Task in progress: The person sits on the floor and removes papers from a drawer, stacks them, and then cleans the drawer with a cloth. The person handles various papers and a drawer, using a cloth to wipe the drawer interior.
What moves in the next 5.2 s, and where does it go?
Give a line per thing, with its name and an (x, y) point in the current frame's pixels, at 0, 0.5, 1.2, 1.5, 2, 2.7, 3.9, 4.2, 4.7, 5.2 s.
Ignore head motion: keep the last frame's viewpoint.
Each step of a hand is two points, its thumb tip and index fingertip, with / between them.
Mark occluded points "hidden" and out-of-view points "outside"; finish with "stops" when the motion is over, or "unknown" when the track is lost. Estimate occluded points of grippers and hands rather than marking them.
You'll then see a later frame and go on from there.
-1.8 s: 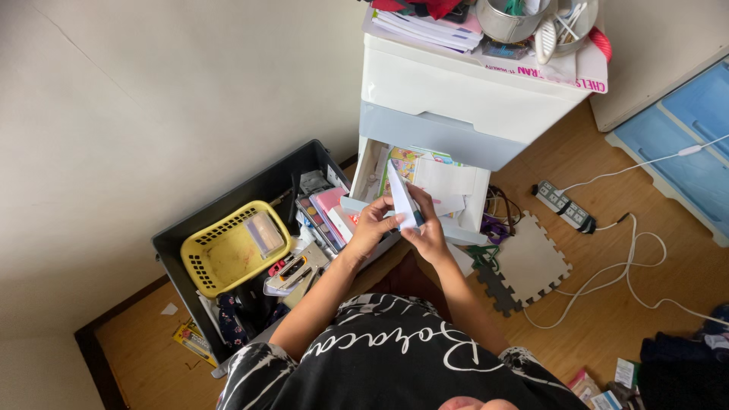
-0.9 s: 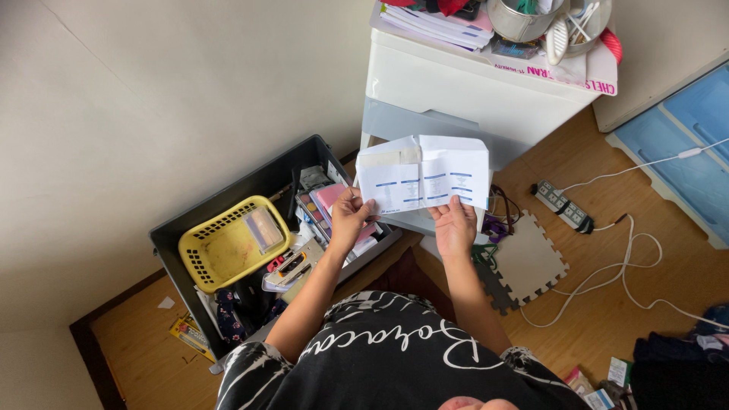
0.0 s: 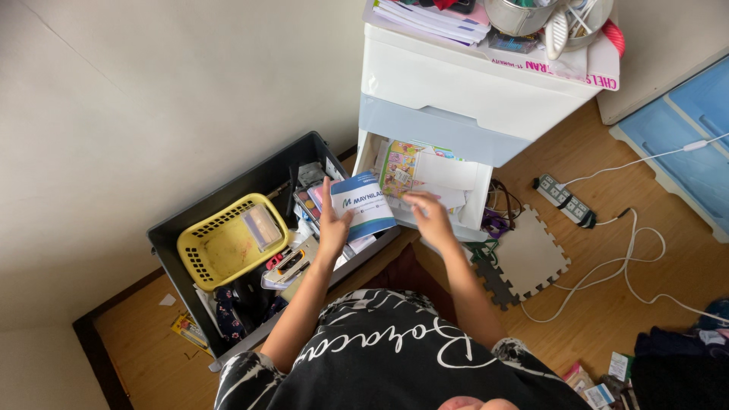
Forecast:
blue and white Maynilad envelope: (362, 206) (356, 211) (361, 222) (361, 223) (361, 221) (358, 223) (360, 222) (362, 219) (340, 205) (373, 216)
folded white paper slips: (444, 178) (444, 178) (431, 185) (428, 187) (426, 186) (431, 181) (423, 194) (433, 167) (382, 218) (346, 225)
left hand: (352, 214)/(328, 181) (352, 224)/(325, 189) (341, 215)/(328, 199) (338, 213)/(338, 209) (341, 216)/(340, 207) (338, 217)/(336, 209) (339, 216)/(338, 208) (342, 216)/(339, 206) (352, 212)/(355, 207) (343, 218)/(332, 205)
right hand: (413, 207)/(404, 197) (439, 177)/(439, 153) (425, 188)/(442, 160) (426, 184)/(435, 163) (427, 183)/(437, 152) (430, 171)/(429, 162) (434, 191)/(436, 182) (437, 172)/(450, 163) (370, 205)/(380, 176) (405, 198)/(398, 186)

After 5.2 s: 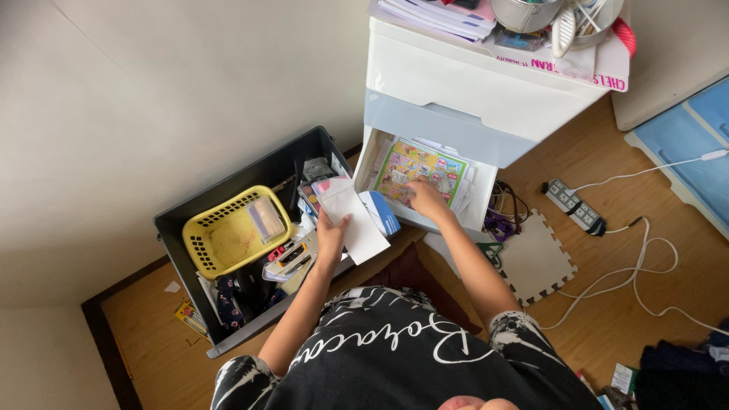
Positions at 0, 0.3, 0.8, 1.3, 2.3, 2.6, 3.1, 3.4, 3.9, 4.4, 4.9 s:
blue and white Maynilad envelope: (379, 213) (377, 213) (372, 212) (376, 213) (364, 200) (352, 198) (401, 186) (407, 182) (406, 180) (393, 201) (408, 219)
folded white paper slips: (352, 221) (351, 222) (346, 223) (349, 223) (339, 215) (332, 212) (376, 203) (381, 195) (379, 190) (368, 197) (376, 217)
colorful flyer bunched with white papers: (421, 174) (421, 174) (421, 174) (417, 171) (457, 146) (431, 165) (395, 177) (401, 187) (426, 174) (440, 219) (438, 235)
left hand: (349, 214)/(338, 200) (346, 216)/(335, 202) (341, 216)/(330, 203) (344, 216)/(334, 203) (331, 212)/(331, 202) (325, 208)/(334, 196) (363, 198)/(375, 191) (369, 189)/(374, 181) (371, 186)/(380, 179) (369, 191)/(367, 171) (378, 209)/(376, 188)
right hand: (412, 197)/(406, 184) (415, 200)/(399, 173) (417, 191)/(399, 174) (416, 182)/(415, 175) (489, 149)/(491, 138) (465, 167)/(464, 155) (434, 187)/(431, 175) (427, 200)/(424, 188) (455, 188)/(442, 176) (469, 192)/(463, 182) (432, 195)/(426, 194)

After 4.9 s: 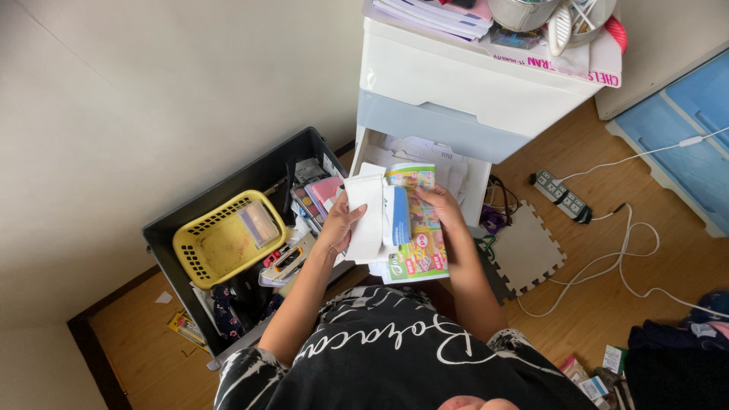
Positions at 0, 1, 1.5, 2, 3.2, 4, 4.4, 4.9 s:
blue and white Maynilad envelope: (396, 215) (360, 206) (340, 204) (342, 210) (341, 207) stops
folded white paper slips: (364, 215) (333, 221) (312, 221) (318, 228) stops
colorful flyer bunched with white papers: (417, 225) (377, 207) (357, 210) (356, 206) (357, 202) (358, 204) (360, 203) (364, 200)
bundle of long white receipts: (427, 158) (427, 158) (427, 158) (427, 158) (380, 156) (379, 167) (372, 172) (371, 170)
left hand: (366, 207)/(363, 186) (331, 223)/(327, 204) (310, 221)/(312, 215) (315, 228)/(313, 220) (314, 226)/(311, 220) (314, 226)/(311, 220) (316, 225)/(312, 217) (318, 223)/(313, 214)
right hand: (419, 190)/(413, 190) (441, 193)/(444, 168) (493, 186)/(501, 174) (408, 181)/(416, 162) (409, 175)/(416, 157) (410, 182)/(416, 164) (408, 178)/(409, 158) (417, 161)/(420, 144)

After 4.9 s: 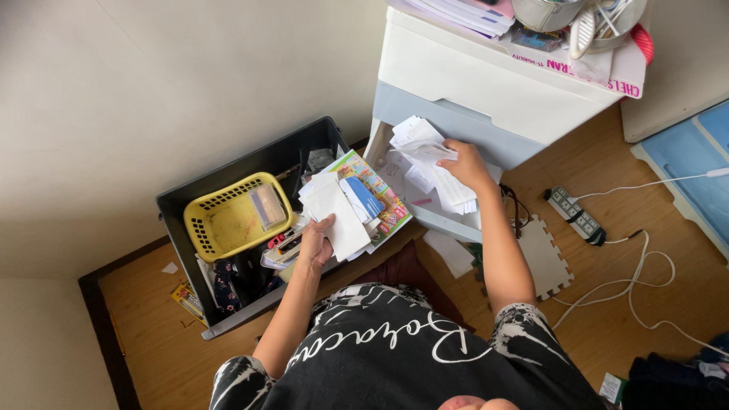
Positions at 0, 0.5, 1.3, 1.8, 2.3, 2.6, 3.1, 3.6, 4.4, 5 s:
blue and white Maynilad envelope: (361, 199) (364, 197) hidden hidden (400, 198) (395, 175) (399, 180) (403, 186) (382, 190) (356, 197)
folded white paper slips: (335, 216) (337, 212) (372, 238) (373, 238) (370, 233) (378, 231) hidden hidden hidden hidden
colorful flyer bunched with white papers: (379, 197) (380, 195) (415, 237) (403, 251) (393, 191) (382, 145) (397, 165) (413, 185) (393, 189) (372, 195)
bundle of long white receipts: (433, 164) (445, 155) (384, 181) (388, 186) (429, 171) (423, 176) (388, 191) (360, 206) (346, 207) (325, 216)
white printed envelopes: (447, 164) (447, 164) (447, 164) (447, 164) (447, 164) (447, 164) (447, 164) (447, 164) (447, 164) (432, 158)
left hand: (332, 215)/(327, 206) (334, 212)/(331, 201) (370, 211)/(369, 192) (373, 215)/(373, 195) (365, 208)/(361, 190) (364, 204)/(359, 184) (370, 195)/(372, 185) (368, 196)/(372, 190) (346, 199)/(345, 191) (323, 209)/(321, 203)
right hand: (438, 163)/(442, 146) (457, 155)/(462, 133) (402, 176)/(401, 149) (401, 179)/(402, 149) (437, 165)/(435, 145) (428, 169)/(425, 160) (401, 181)/(403, 162) (370, 191)/(380, 163) (450, 186)/(458, 167) (443, 187)/(461, 153)

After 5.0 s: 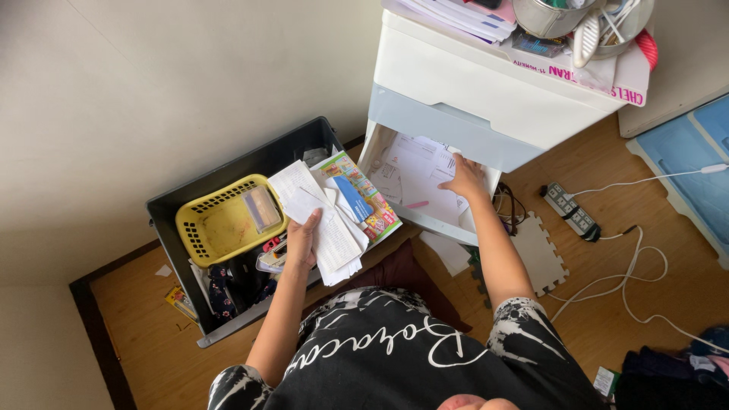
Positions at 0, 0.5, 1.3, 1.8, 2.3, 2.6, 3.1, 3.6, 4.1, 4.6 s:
blue and white Maynilad envelope: (351, 199) (348, 201) (342, 202) (347, 199) (363, 196) (365, 200) (356, 194) (359, 193) (367, 195) (361, 201)
colorful flyer bunched with white papers: (367, 197) (364, 197) (358, 197) (363, 193) (375, 186) (375, 189) (358, 172) (341, 155) (325, 160) (364, 160)
white printed envelopes: (426, 165) (420, 176) (405, 175) (399, 204) (388, 213) (380, 195) (388, 192) (376, 203) (359, 181) (341, 166)
left hand: (317, 212)/(316, 205) (314, 213)/(312, 205) (308, 215)/(308, 208) (314, 212)/(310, 202) (326, 210)/(327, 202) (328, 211)/(329, 201) (319, 210)/(322, 201) (320, 214)/(327, 201) (328, 216)/(335, 204) (327, 220)/(331, 205)
right hand: (439, 188)/(456, 154) (437, 184)/(450, 168) (419, 174)/(434, 161) (440, 164)/(440, 160) (411, 182)/(409, 174) (401, 184)/(399, 175) (437, 172)/(436, 162) (422, 178)/(425, 167) (393, 188)/(397, 171) (379, 198)/(372, 182)

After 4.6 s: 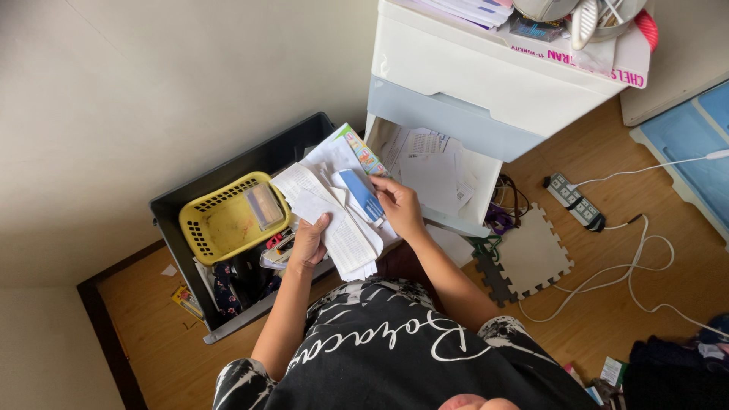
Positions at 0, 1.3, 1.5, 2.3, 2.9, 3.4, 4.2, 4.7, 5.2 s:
blue and white Maynilad envelope: (360, 196) (346, 194) (347, 194) (354, 191) (350, 185) (349, 181) (377, 202) (352, 193) (348, 196)
colorful flyer bunched with white papers: (362, 155) (358, 179) (360, 179) (365, 177) (350, 162) (343, 152) (357, 138) (362, 169) (361, 175)
white printed envelopes: (337, 157) (314, 162) (315, 162) (319, 162) (314, 158) (317, 158) hidden hidden hidden
folded plain white sheet: (431, 180) (421, 180) (423, 181) (415, 172) (408, 193) (391, 195) (356, 183) (331, 173) (328, 173)
left hand: (327, 216)/(330, 201) (314, 211)/(310, 200) (315, 211)/(313, 198) (319, 210)/(320, 199) (314, 205)/(319, 194) (316, 204)/(324, 194) (338, 215)/(339, 199) (319, 212)/(320, 199) (314, 214)/(317, 202)
right hand: (378, 192)/(371, 177) (431, 190)/(461, 166) (438, 185)/(451, 172) (451, 158)/(469, 135) (449, 162)/(464, 146) (434, 171)/(449, 160) (395, 176)/(395, 158) (391, 171)/(389, 160) (426, 167)/(427, 138)

